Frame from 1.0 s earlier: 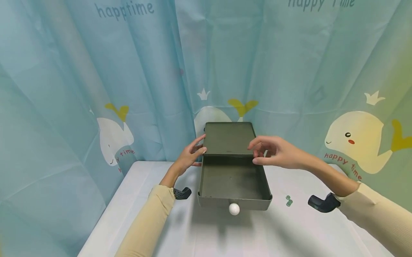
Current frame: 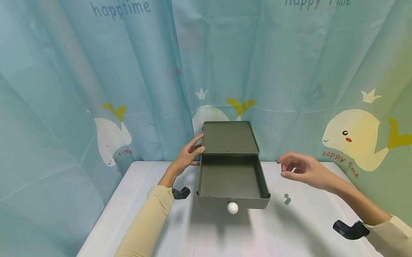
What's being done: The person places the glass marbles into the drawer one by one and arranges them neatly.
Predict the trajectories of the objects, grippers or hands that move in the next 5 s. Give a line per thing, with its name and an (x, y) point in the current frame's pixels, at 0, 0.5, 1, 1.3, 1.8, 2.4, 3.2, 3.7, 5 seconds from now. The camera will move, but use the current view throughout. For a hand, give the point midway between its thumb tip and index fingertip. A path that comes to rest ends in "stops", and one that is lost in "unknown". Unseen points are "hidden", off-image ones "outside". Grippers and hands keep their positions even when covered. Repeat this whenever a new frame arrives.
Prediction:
green glass marble: (289, 200) (289, 200) (289, 200) (289, 200) (289, 200) (290, 198) (290, 199) (290, 198) (291, 185)
right hand: (282, 171) (285, 180) (288, 188) (289, 192) (291, 197) (291, 201) (290, 202) (291, 202) (292, 188)

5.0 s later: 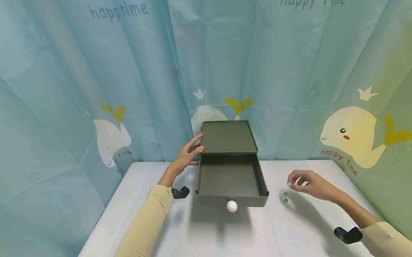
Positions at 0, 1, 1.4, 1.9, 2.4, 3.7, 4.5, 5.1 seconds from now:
green glass marble: (289, 183) (290, 159) (291, 158) (290, 159) (289, 156) (257, 143) (224, 147) (211, 154)
right hand: (290, 187) (293, 164) (292, 163) (292, 163) (291, 160) (260, 146) (226, 151) (213, 156)

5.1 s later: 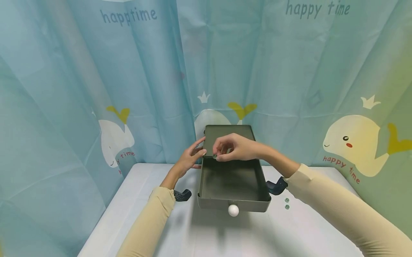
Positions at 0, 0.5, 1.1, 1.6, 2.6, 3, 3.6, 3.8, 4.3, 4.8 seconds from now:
green glass marble: (214, 156) (210, 162) (208, 165) (207, 166) (203, 195) stops
right hand: (217, 159) (212, 164) (211, 167) (209, 169) (208, 166) (211, 165) (228, 167) (234, 165) (255, 160) (271, 162)

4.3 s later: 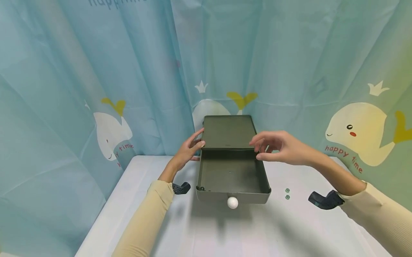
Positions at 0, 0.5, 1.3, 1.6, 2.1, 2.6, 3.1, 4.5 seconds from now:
right hand: (255, 153) (272, 155) (283, 174) (285, 180) (287, 188) (288, 191) stops

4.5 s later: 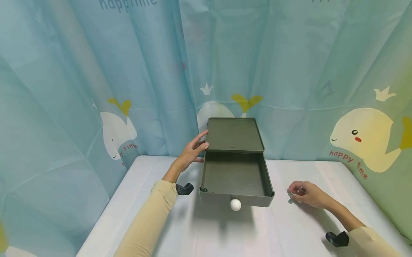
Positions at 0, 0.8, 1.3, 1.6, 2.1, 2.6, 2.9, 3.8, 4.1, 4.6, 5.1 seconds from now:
green glass marble: (290, 194) (291, 185) (293, 168) (296, 159) (295, 150) (294, 148) (293, 146) (275, 139) (265, 139) (246, 139) (228, 143)
right hand: (291, 197) (291, 187) (293, 172) (297, 163) (297, 154) (296, 152) (294, 150) (277, 143) (268, 142) (248, 143) (229, 147)

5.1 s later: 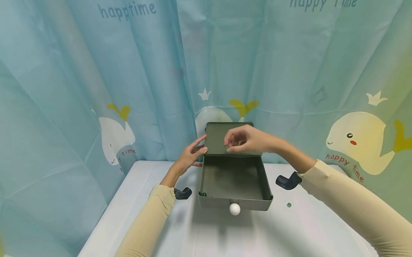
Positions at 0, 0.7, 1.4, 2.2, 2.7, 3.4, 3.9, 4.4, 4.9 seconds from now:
green glass marble: (227, 146) (211, 159) (209, 161) (210, 195) stops
right hand: (227, 151) (212, 163) (211, 164) (213, 160) (227, 154) (257, 149) (280, 154) (290, 170) (290, 188)

